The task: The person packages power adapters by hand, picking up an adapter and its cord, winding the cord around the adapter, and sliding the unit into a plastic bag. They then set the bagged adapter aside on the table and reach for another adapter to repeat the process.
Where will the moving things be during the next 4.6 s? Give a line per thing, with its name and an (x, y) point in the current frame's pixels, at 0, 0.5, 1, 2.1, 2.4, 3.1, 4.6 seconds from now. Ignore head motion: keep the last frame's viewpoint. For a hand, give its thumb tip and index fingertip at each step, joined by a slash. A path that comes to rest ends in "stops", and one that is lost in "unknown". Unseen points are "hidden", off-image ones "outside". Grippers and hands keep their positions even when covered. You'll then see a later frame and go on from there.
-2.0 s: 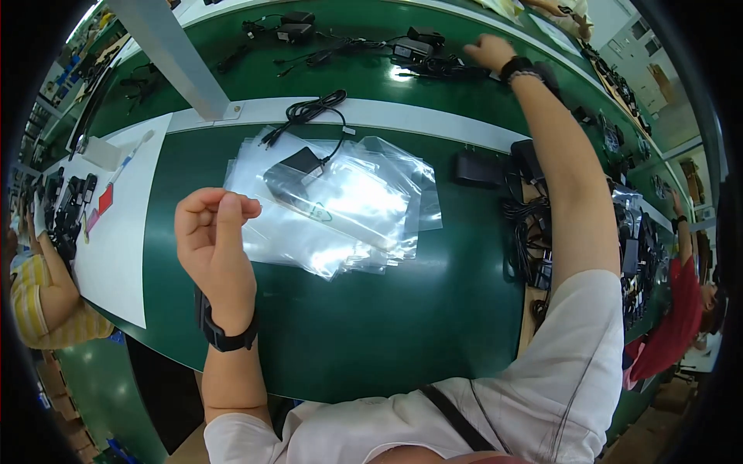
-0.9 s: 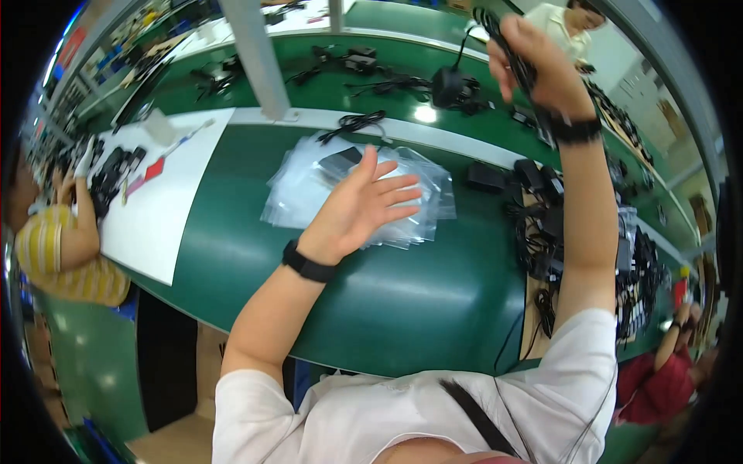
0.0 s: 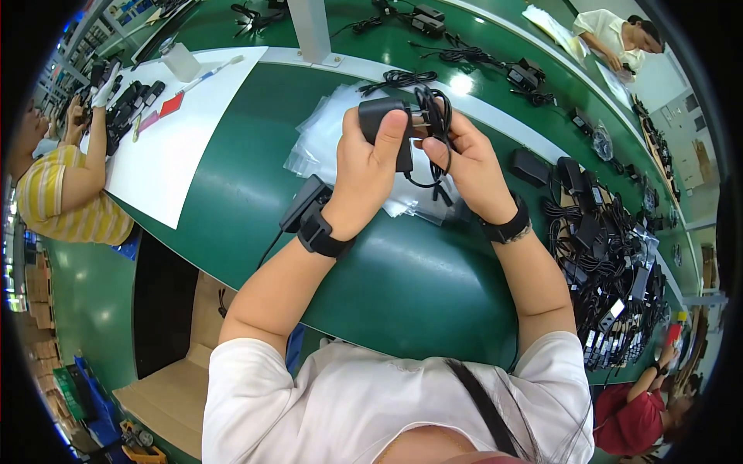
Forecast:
black power adapter with cord: (388, 128) (394, 131) (329, 113) (414, 122) (549, 103) (550, 119) (453, 115)
clear plastic bag: hidden hidden hidden hidden (425, 160) (432, 166) (410, 164)
left hand: (398, 114)/(386, 117) (430, 145)/(397, 124) (391, 119)/(374, 100) (425, 118)/(451, 98) (443, 188)/(438, 145) (437, 190)/(478, 170) (408, 121)/(388, 144)
right hand: (425, 143)/(420, 104) (423, 168)/(435, 98) (434, 139)/(403, 156) (422, 170)/(445, 109) (551, 100)/(539, 93) (572, 100)/(565, 91) (457, 142)/(461, 119)

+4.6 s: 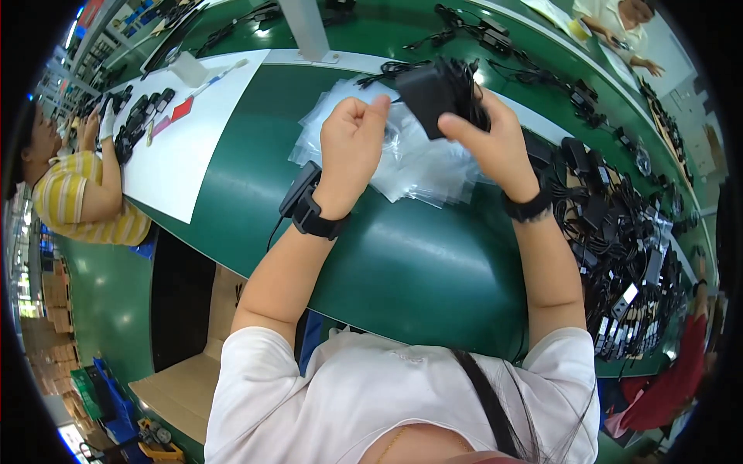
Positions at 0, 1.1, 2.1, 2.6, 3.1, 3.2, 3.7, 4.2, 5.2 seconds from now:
black power adapter with cord: (439, 95) (427, 100) (401, 114) (342, 114) (368, 120) (385, 122) (395, 139) (387, 144) (532, 62)
clear plastic bag: (401, 145) (421, 77) (426, 124) (364, 105) (403, 91) (410, 103) (403, 131) (387, 139) (532, 62)
left hand: (394, 104)/(378, 128) (460, 145)/(440, 151) (413, 121)/(417, 109) (360, 115)/(357, 98) (368, 124)/(365, 101) (386, 129)/(377, 101) (365, 124)/(369, 114) (355, 102)/(367, 118) (329, 116)/(331, 122)
right hand: (442, 119)/(447, 98) (429, 131)/(423, 108) (409, 142)/(414, 102) (441, 111)/(458, 67) (426, 118)/(394, 102) (423, 107)/(394, 107) (409, 119)/(390, 122) (408, 122)/(388, 117) (559, 70)/(546, 40)

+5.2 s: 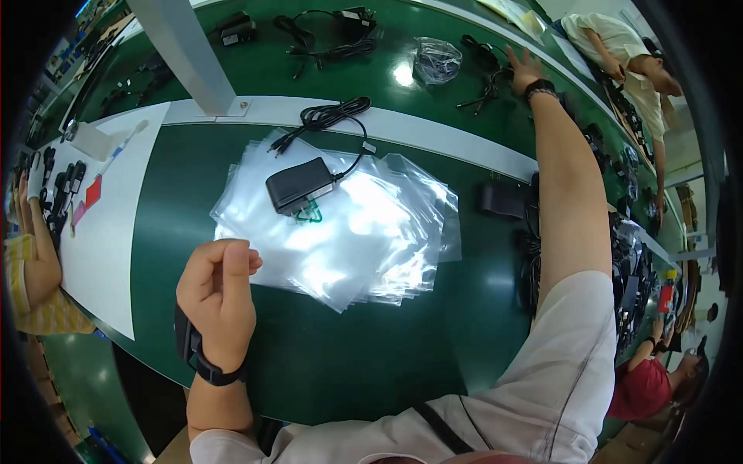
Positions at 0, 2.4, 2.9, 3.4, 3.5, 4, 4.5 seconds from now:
black power adapter with cord: (352, 26) (352, 26) (352, 26) (352, 26) (352, 26) (458, 27) (308, 90)
right hand: (520, 76)/(504, 42) (666, 409)/(663, 405) unknown

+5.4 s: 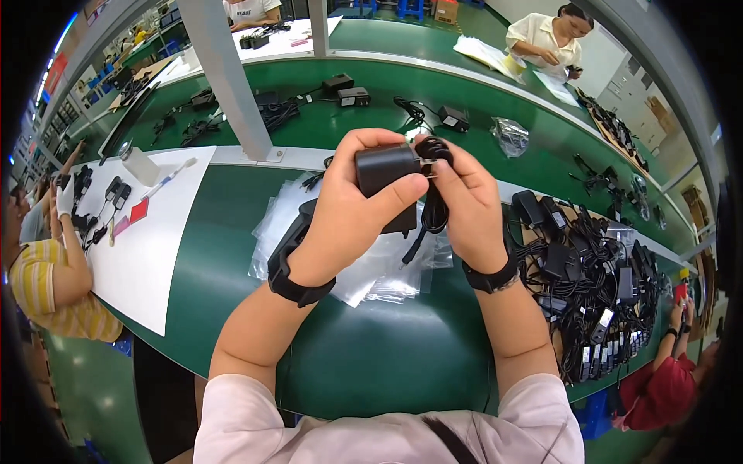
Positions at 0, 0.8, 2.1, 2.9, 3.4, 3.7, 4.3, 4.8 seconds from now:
black power adapter with cord: (392, 174) (392, 180) (373, 188) (562, 119) (529, 126) (524, 118) (385, 208) (371, 284)
clear plastic bag: hidden hidden hidden (378, 247) (376, 248) (366, 250) (374, 258) (355, 256)
left hand: (424, 179)/(396, 143) (427, 195)/(390, 150) (403, 178)/(351, 140) (375, 263)/(363, 266) (381, 280)/(365, 270) (359, 258)/(345, 255) (377, 263)/(344, 263) (363, 248)/(346, 254)
right hand: (441, 161)/(419, 138) (428, 190)/(434, 141) (439, 179)/(399, 165) (546, 145)/(565, 122) (521, 151)/(539, 113) (514, 153)/(534, 116) (392, 213)/(389, 206) (366, 290)/(365, 262)

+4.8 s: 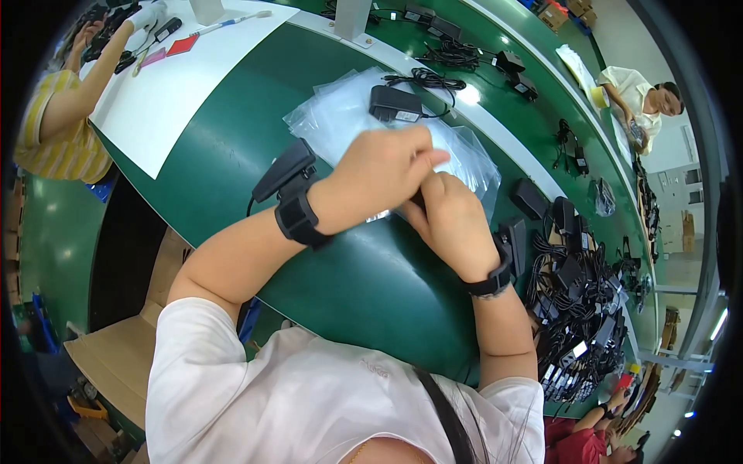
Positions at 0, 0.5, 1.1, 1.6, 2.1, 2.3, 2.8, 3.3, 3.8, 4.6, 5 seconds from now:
black power adapter with cord: (418, 200) (489, 110) (472, 129) (424, 123) (392, 110) (379, 95) (426, 132) (413, 135) (462, 137) (611, 210) (611, 210)
clear plastic bag: (424, 162) (485, 90) (482, 135) (443, 141) (433, 113) (427, 89) (457, 130) (425, 113) (465, 123) (611, 210) (611, 210)
black power adapter with cord: hidden hidden (545, 84) (545, 84) (545, 84) (545, 84) (545, 84) (545, 84) (545, 84) (538, 124) (467, 59)
left hand: (440, 158)/(419, 156) (487, 188)/(484, 142) (484, 105)/(478, 87) (441, 145)/(444, 132) (413, 113)/(418, 107) (403, 96)/(407, 86) (441, 136)/(439, 111) (398, 81)/(409, 103) (398, 88)/(390, 72) (339, 88)/(339, 84) (402, 83)/(420, 125)
right hand: (411, 203)/(425, 175) (478, 136)/(510, 112) (470, 139)/(484, 106) (432, 162)/(458, 112) (500, 136)/(534, 108) (552, 135)/(561, 115) (456, 147)/(453, 133) (456, 137)/(432, 132) (480, 132)/(470, 114) (534, 118)/(536, 120) (575, 121)/(565, 56)

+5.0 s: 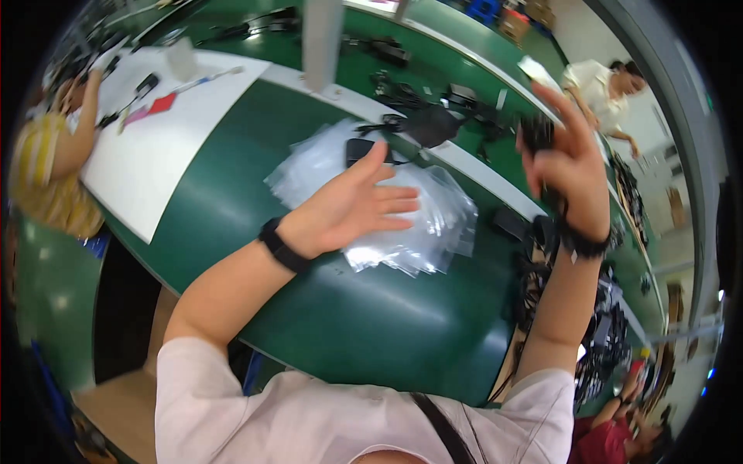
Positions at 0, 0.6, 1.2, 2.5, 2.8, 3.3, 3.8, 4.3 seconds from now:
black power adapter with cord: (433, 125) (353, 160) (386, 185) (450, 189) (448, 228) (456, 282) (501, 238) (629, 197)
left hand: (376, 143)/(398, 175) (377, 180)/(371, 136) (399, 203)/(389, 164) (392, 207)/(386, 166) (390, 220)/(377, 165) (396, 271)/(406, 230) (399, 218)/(403, 190) (453, 240)/(460, 200)
right hand: (540, 158)/(527, 94) (437, 169)/(426, 150) (429, 177)/(426, 160) (387, 204)/(408, 144) (387, 251)/(399, 162) (405, 185)/(374, 187) (398, 246)/(417, 179) (607, 190)/(615, 170)

